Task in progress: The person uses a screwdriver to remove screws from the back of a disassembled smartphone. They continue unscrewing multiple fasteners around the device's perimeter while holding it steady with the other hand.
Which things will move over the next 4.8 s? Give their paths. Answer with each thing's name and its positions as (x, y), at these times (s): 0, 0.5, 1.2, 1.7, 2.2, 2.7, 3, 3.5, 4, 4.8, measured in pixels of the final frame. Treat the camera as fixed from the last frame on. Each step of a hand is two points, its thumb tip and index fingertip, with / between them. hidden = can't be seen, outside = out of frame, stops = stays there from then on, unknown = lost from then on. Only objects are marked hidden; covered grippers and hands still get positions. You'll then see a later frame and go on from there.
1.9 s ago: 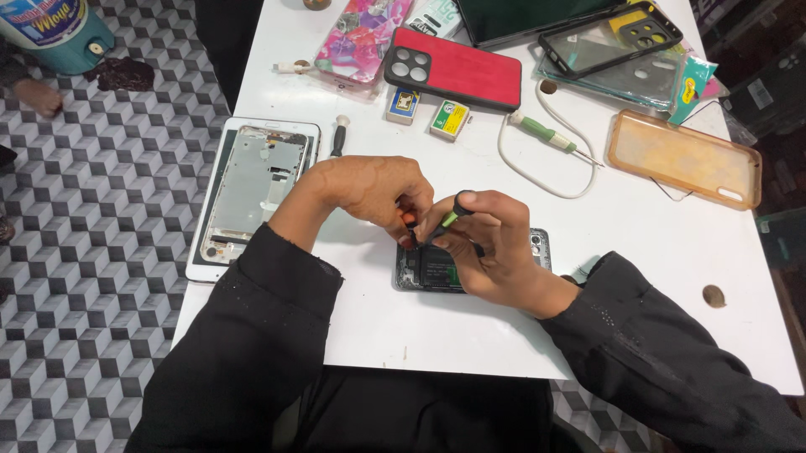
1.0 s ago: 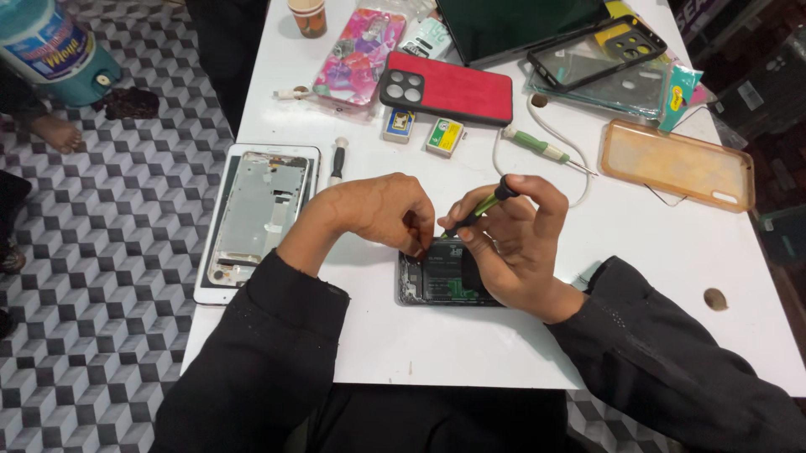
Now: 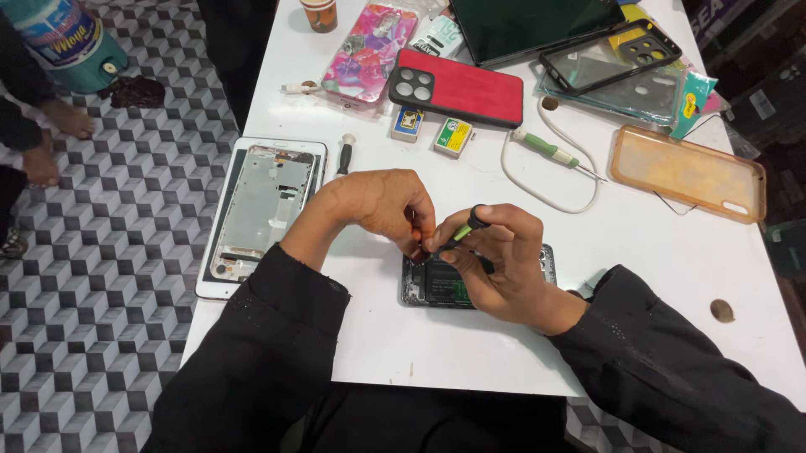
black and green precision screwdriver: (458, 234) (457, 234) (440, 241) (452, 236) (457, 235) (463, 233) (468, 229) (478, 210) (454, 238) (435, 259)
left hand: (410, 252)/(425, 247) (411, 260)/(423, 247) (407, 258)/(419, 251) (404, 255)/(425, 255) (405, 262)/(428, 256) (413, 273)/(429, 260) (416, 264)/(428, 253) (396, 179)/(401, 172) (411, 194)/(408, 187) (403, 276)/(379, 256)
right hand: (449, 251)/(478, 216) (447, 248)/(473, 215) (440, 262)/(453, 226) (453, 247)/(468, 213) (454, 246)/(475, 213) (458, 245)/(486, 209) (465, 241)/(497, 202) (469, 226)/(509, 180) (447, 258)/(477, 206) (431, 280)/(441, 239)

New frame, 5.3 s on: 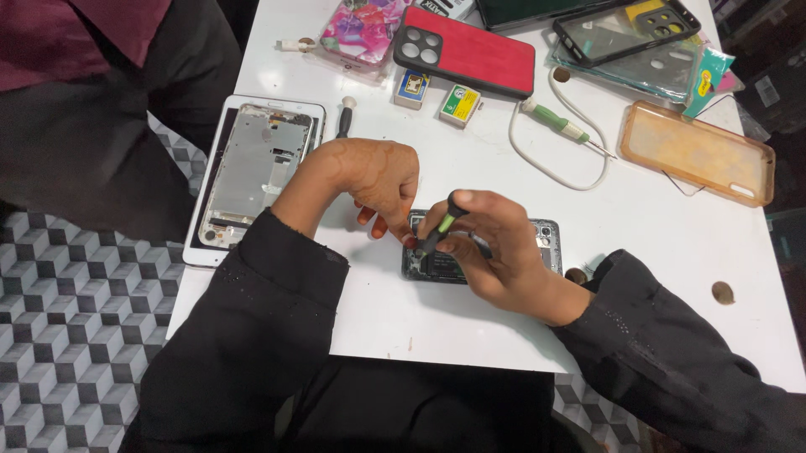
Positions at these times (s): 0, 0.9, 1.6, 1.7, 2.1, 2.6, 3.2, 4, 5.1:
black and green precision screwdriver: (442, 226) (446, 239) (444, 235) (442, 236) (444, 238) (439, 243) (441, 237) (442, 241) (437, 245)
right hand: (444, 242)/(455, 199) (436, 255)/(460, 224) (443, 251)/(458, 209) (438, 262)/(458, 217) (445, 247)/(461, 215) (427, 274)/(446, 234) (438, 258)/(454, 214) (430, 266)/(451, 223) (434, 261)/(447, 228)

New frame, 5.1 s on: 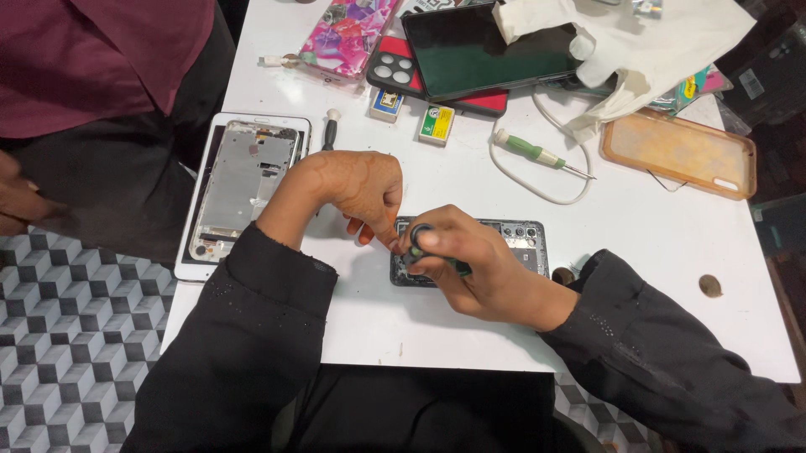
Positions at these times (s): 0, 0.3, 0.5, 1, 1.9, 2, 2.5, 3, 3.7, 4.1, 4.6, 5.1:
black and green precision screwdriver: (414, 250) (413, 241) (416, 248) (419, 242) stops
right hand: (415, 267)/(420, 233) (414, 268)/(417, 225) (412, 271)/(415, 238) (419, 262)/(427, 227) (427, 247)/(426, 213) (423, 257)/(425, 218) (423, 263)/(424, 214) (427, 258)/(428, 219) (422, 258)/(430, 223) (424, 255)/(426, 215) (414, 275)/(426, 220) (412, 277)/(424, 225)

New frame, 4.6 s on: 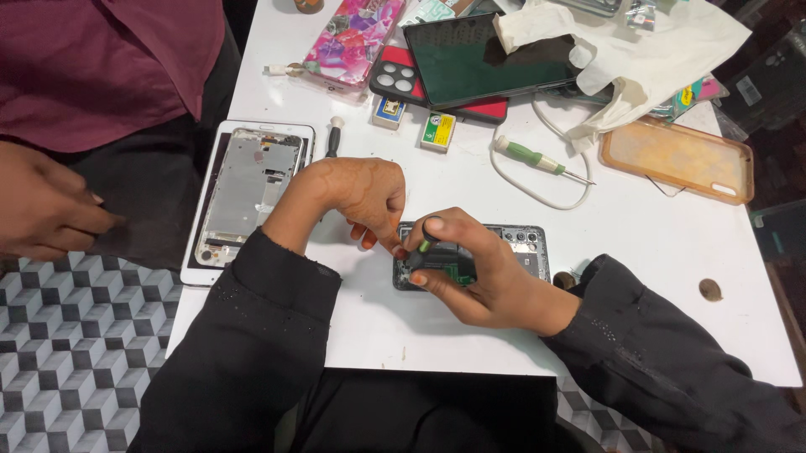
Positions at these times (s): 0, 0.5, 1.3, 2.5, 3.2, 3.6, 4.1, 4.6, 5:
black and green precision screwdriver: (423, 245) (423, 245) (421, 259) (425, 250) (421, 246) (421, 240) (425, 237) (434, 232) (441, 228)
left hand: (393, 261)/(370, 241) (394, 261)/(371, 241) (395, 261)/(370, 242) (394, 261)/(373, 243) (396, 262)/(371, 241) (397, 262)/(373, 239) (398, 263)/(372, 242) (397, 266)/(372, 244) (390, 276)/(413, 258)
right hand: (415, 280)/(428, 226) (414, 282)/(426, 231) (423, 269)/(428, 244) (432, 264)/(431, 227) (418, 273)/(425, 232) (420, 268)/(428, 219) (427, 258)/(435, 207) (443, 246)/(452, 192) (446, 242)/(466, 184)

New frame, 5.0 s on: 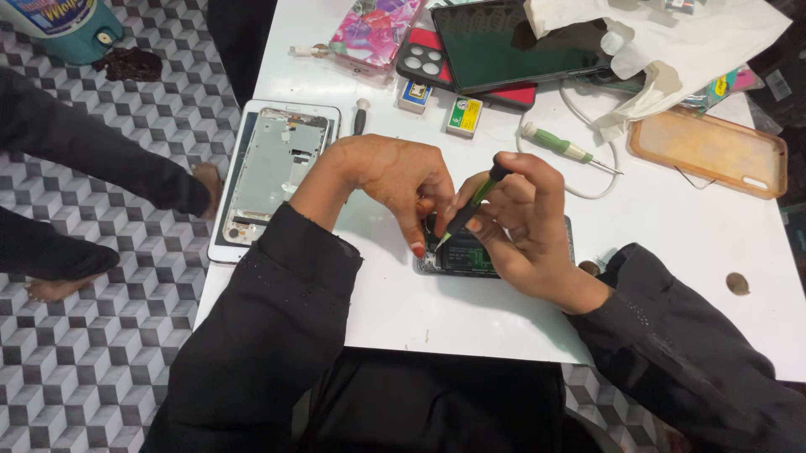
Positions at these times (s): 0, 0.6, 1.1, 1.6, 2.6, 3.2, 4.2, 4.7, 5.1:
black and green precision screwdriver: (471, 205) (484, 191) (502, 173) (495, 164) (462, 199) (454, 215) (451, 221) (445, 214) (435, 224)
left hand: (414, 255)/(437, 238) (427, 254)/(437, 246) (412, 204)/(417, 196) (391, 133)/(394, 128) (420, 217)/(402, 190) (424, 203)/(407, 179) (422, 253)/(439, 242) (421, 259)/(438, 253) (419, 267)/(429, 246)
right hand: (474, 221)/(502, 159) (480, 208)/(525, 147) (488, 186)/(547, 134) (487, 180)/(551, 121) (458, 218)/(499, 164) (452, 234)/(487, 192) (448, 241)/(477, 195) (448, 236)/(462, 194) (433, 242)/(443, 212)

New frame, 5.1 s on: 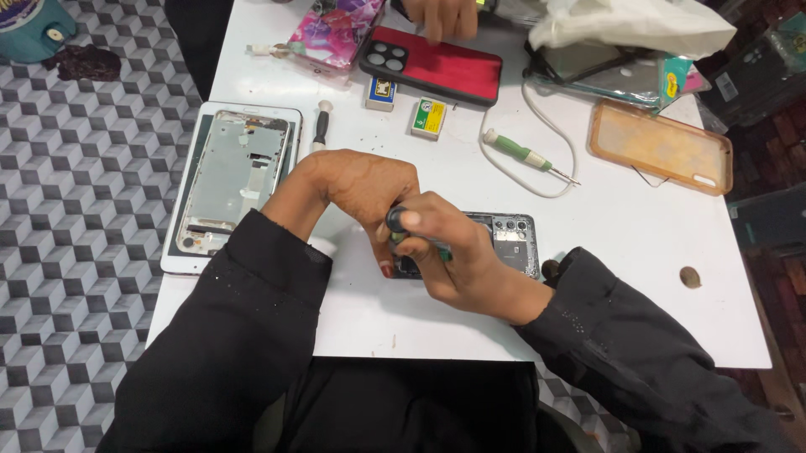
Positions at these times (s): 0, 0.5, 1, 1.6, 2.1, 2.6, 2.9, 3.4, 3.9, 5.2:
black and green precision screwdriver: (397, 230) (408, 223) (405, 220) (406, 213) (407, 218) (399, 223) (401, 219) (401, 223) (401, 226) (411, 223)
left hand: (385, 273)/(395, 251) (387, 260)/(398, 253) (384, 267)/(396, 248) (381, 268)/(393, 249) (385, 267)/(388, 250) (377, 255)/(390, 247) stops
right hand: (397, 248)/(403, 219) (406, 234)/(416, 200) (405, 234)/(416, 196) (408, 230)/(418, 178) (402, 239)/(417, 191) (388, 249)/(402, 201) (398, 242)/(409, 195) (400, 247)/(408, 200) (400, 247)/(405, 207) (413, 240)/(419, 199)

